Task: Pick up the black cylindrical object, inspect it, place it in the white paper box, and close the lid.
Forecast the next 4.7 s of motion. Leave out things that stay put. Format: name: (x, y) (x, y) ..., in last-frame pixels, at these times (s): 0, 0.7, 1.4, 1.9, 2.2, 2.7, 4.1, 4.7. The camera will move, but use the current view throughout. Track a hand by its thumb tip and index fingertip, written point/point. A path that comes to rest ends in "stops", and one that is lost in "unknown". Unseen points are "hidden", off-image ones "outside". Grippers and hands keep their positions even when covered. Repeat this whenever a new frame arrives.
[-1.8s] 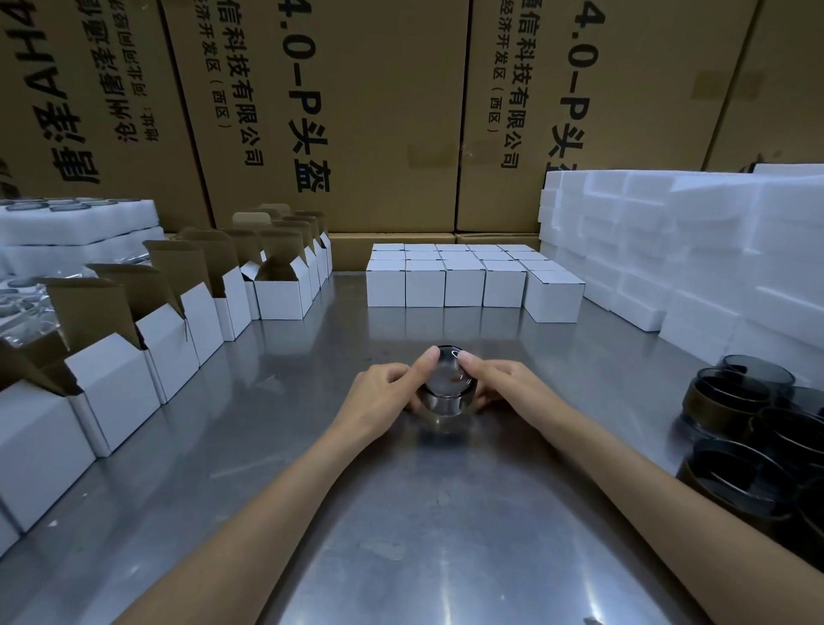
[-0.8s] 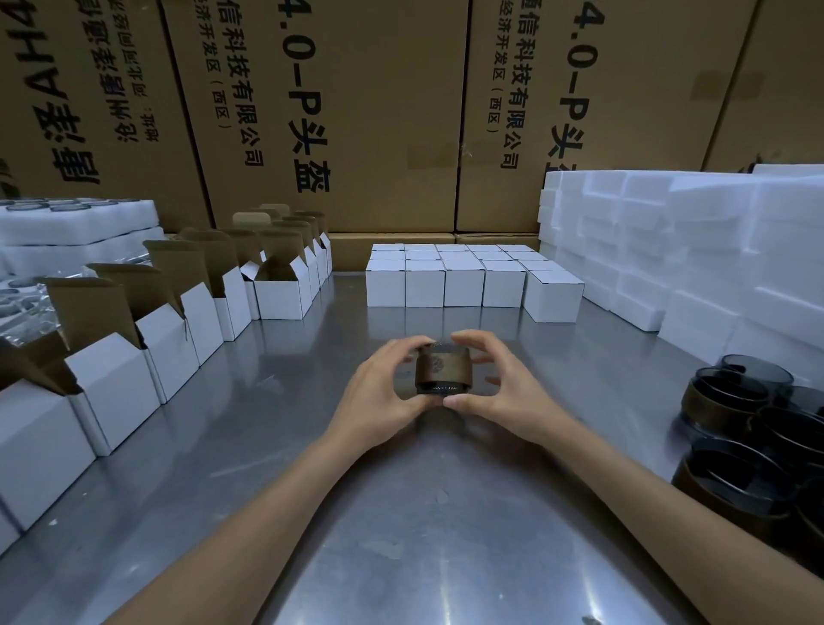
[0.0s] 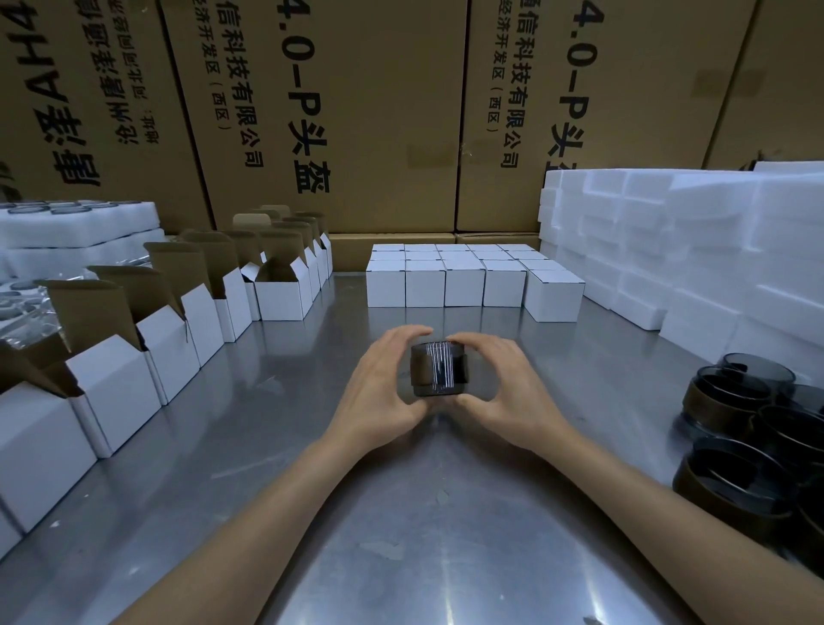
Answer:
dark glass cup with brown band: (439, 367) (443, 366) (444, 370) (445, 383) (447, 388) (447, 396) stops
small white paper box: (281, 291) (281, 291) (281, 291) (281, 291) (281, 291) (281, 291) (410, 320) (430, 342)
left hand: (438, 396)/(432, 335) (441, 390)/(438, 337) (442, 399)/(429, 346) (446, 401)/(432, 369) (443, 388)/(433, 373) (323, 323)/(294, 302) (422, 294)/(433, 288) (431, 329)/(396, 291)
right hand: (453, 393)/(450, 339) (444, 393)/(448, 327) (438, 403)/(452, 330) (432, 424)/(457, 368) (434, 406)/(462, 379) (489, 330)/(473, 356) (484, 333)/(472, 357) (455, 330)/(458, 327)

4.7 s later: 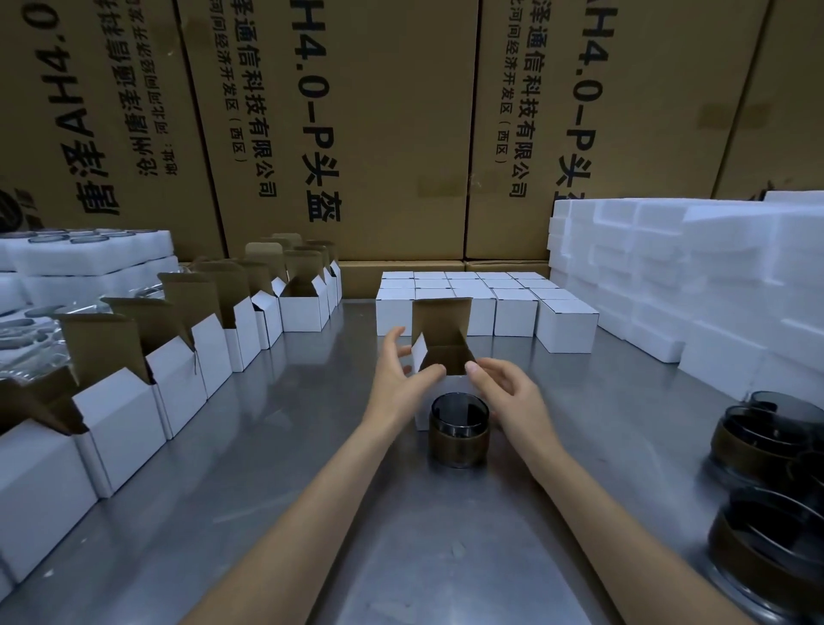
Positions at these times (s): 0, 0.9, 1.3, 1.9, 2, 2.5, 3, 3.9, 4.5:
dark glass cup with brown band: (460, 430) (460, 430) (461, 443) (456, 352) (455, 364) (459, 385) (459, 385) (459, 385) hidden
small white paper box: (444, 379) (453, 389) (450, 388) (459, 407) stops
left hand: (444, 362)/(407, 323) (414, 360)/(435, 338) (413, 358)/(432, 336) (425, 357)/(447, 344) (427, 363)/(450, 342) (426, 367)/(451, 342) (434, 366)/(437, 330) (460, 366)/(449, 359) (457, 380)/(459, 372)
right hand: (469, 364)/(471, 360) (498, 359)/(504, 349) (452, 447)/(467, 450) (464, 359)/(460, 351) (462, 378)/(457, 369) (471, 358)/(453, 359) (476, 368)/(486, 331) (482, 363)/(477, 358) (480, 378)/(477, 364)

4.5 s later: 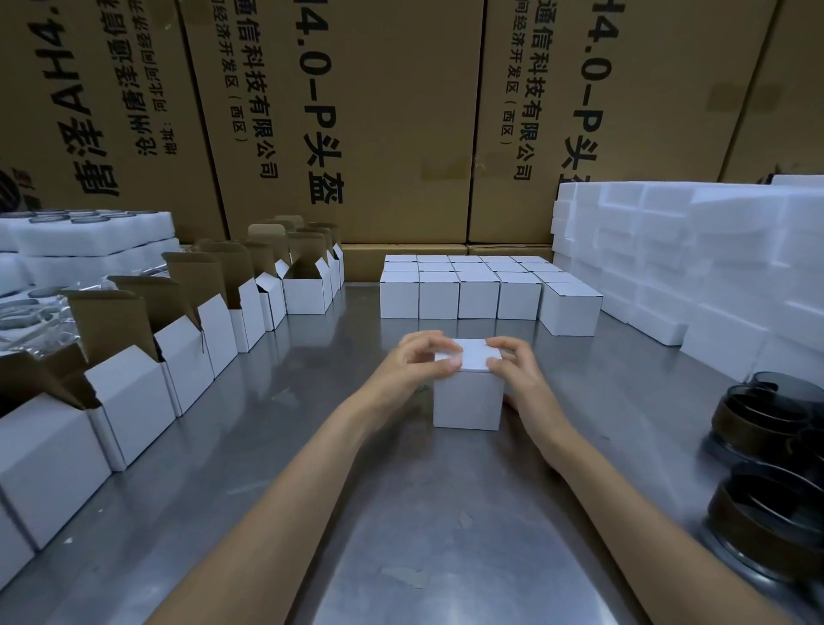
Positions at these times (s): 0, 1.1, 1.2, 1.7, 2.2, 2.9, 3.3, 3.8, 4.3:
small white paper box: (467, 385) (512, 316) (521, 313) (529, 309) stops
dark glass cup with brown band: (769, 524) (769, 524) (769, 524) (769, 524) (769, 524) (769, 524) (759, 502) (562, 404) (495, 387)
left hand: (463, 360)/(465, 351) (510, 333)/(485, 312) (519, 331)/(493, 313) (528, 325)/(499, 326) (511, 338)/(497, 334) (466, 394)/(459, 400) (462, 399)/(458, 404) (472, 397)/(460, 406) (488, 411)/(469, 375)
right hand: (486, 358)/(483, 344) (581, 307)/(612, 302) (577, 304)/(608, 298) (577, 302)/(604, 300) (568, 312)/(599, 299) (548, 414)/(569, 393) (603, 416)/(616, 412) (482, 369)/(474, 355) (481, 389)/(506, 361)

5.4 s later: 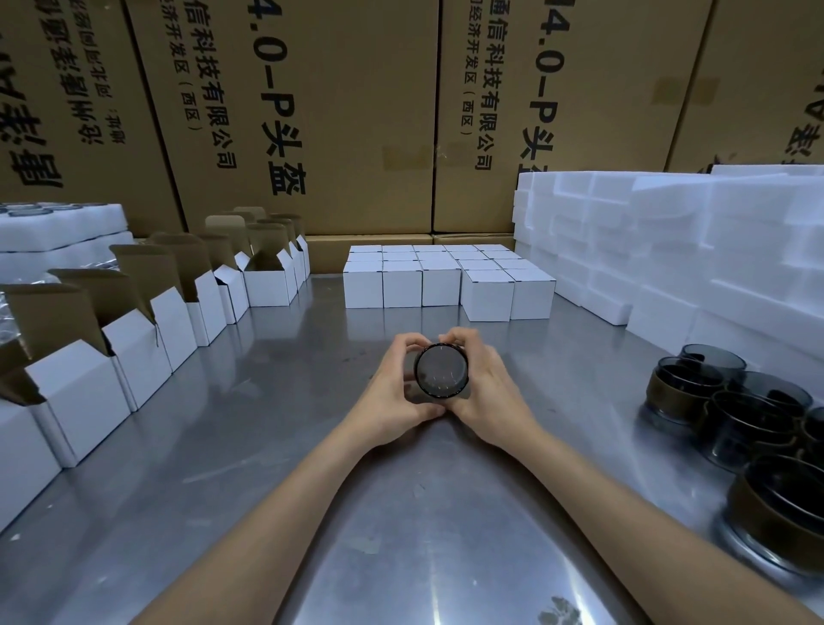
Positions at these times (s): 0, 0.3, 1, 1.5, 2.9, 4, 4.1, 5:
dark glass cup with brown band: (440, 371) (450, 361) (434, 365) (429, 362) (433, 365) (425, 363) (424, 368) (426, 390)
left hand: (444, 407)/(432, 345) (448, 403)/(435, 321) (423, 333)/(414, 379) (423, 400)/(416, 346) (439, 391)/(419, 339) (430, 390)/(407, 342) (422, 395)/(410, 346) (356, 330)/(362, 332)
right hand: (436, 395)/(441, 341) (433, 372)/(448, 331) (444, 345)/(436, 402) (437, 398)/(438, 344) (428, 395)/(442, 328) (427, 393)/(437, 334) (427, 393)/(437, 343) (437, 336)/(437, 351)

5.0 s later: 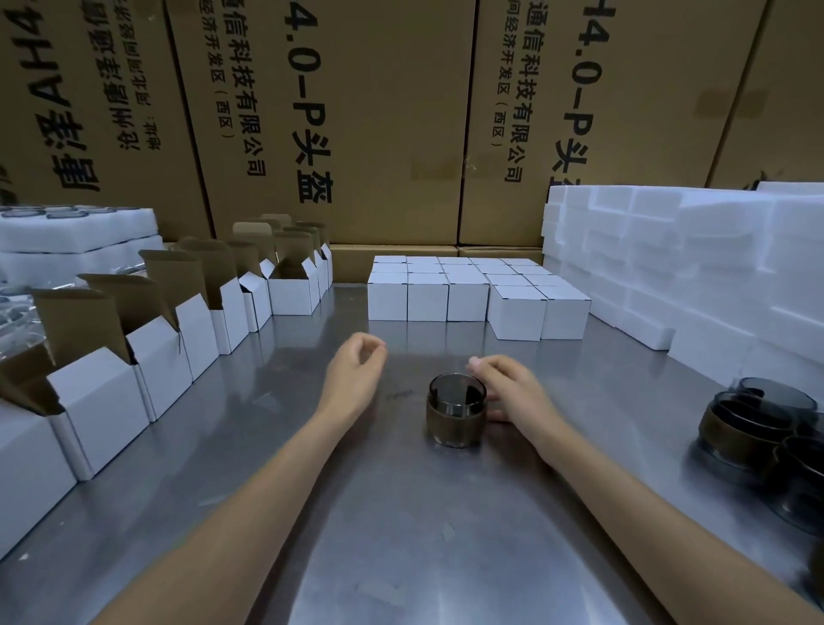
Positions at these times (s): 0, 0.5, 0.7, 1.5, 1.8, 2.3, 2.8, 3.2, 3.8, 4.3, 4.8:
dark glass cup with brown band: (457, 410) (457, 410) (457, 410) (457, 410) (457, 410) (457, 410) (457, 410) (457, 410) (457, 410) (450, 412) (434, 336)
small white paper box: (294, 289) (294, 289) (295, 282) (303, 267) (322, 284) (418, 334) (435, 356) (434, 363) (433, 364) (432, 363) (434, 378)
left hand: (382, 346)/(388, 348) (326, 323)/(311, 301) (329, 310)/(314, 285) (339, 307)/(321, 290) (363, 303)/(353, 290) (467, 319)/(463, 315) (425, 334)/(399, 304) (409, 340)/(415, 317) (406, 345)/(412, 307) (408, 343)/(412, 305) (409, 346)/(417, 310)
right hand: (467, 357)/(466, 373) (455, 346)/(451, 375) (452, 343)/(449, 376) (455, 346)/(448, 373) (454, 347)/(450, 374) (471, 342)/(466, 354) (464, 334)/(457, 339) (486, 345)/(476, 362) (479, 319)/(483, 344) (453, 416)/(452, 408) (446, 349)/(442, 339)

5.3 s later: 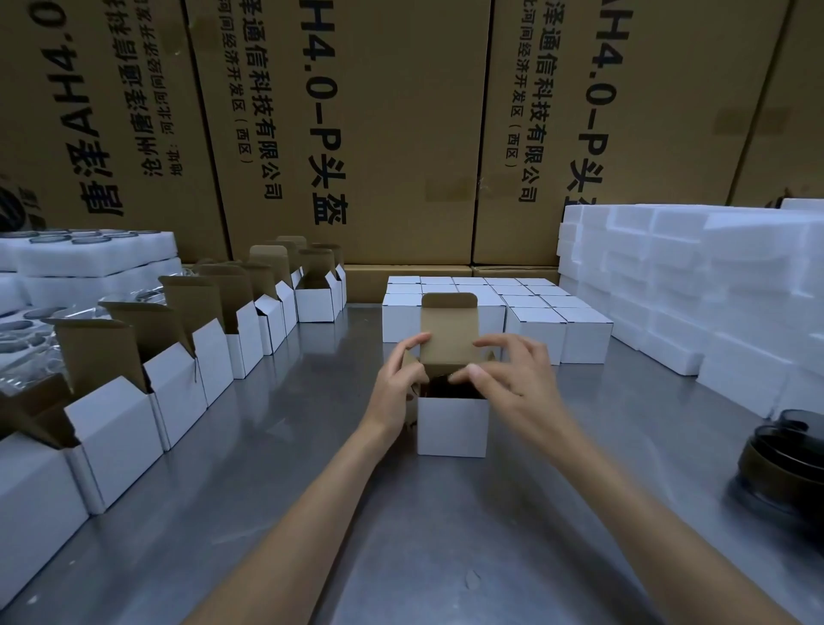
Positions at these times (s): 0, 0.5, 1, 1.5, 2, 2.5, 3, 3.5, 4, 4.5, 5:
small white paper box: (452, 412) (452, 414) (454, 414) (451, 412) (449, 414) (453, 409) (460, 376) (494, 338) (493, 334) stops
left hand: (425, 374)/(439, 337) (439, 373)/(432, 343) (424, 362)/(447, 370) (450, 385)/(447, 364) (449, 389)/(448, 366) (438, 376)/(442, 355) (464, 388)/(430, 349) (492, 355)/(468, 334) (492, 348)/(467, 338) (474, 350)/(467, 342) (443, 389)/(453, 387)
right hand: (467, 359)/(447, 376) (471, 374)/(482, 340) (486, 368)/(466, 366) (470, 377)/(468, 364) (465, 382)/(466, 367) (471, 383)/(464, 365) (549, 375)/(568, 357) (550, 345)/(603, 337) (555, 346)/(592, 332) (560, 349)/(585, 334) (549, 393)/(548, 373)

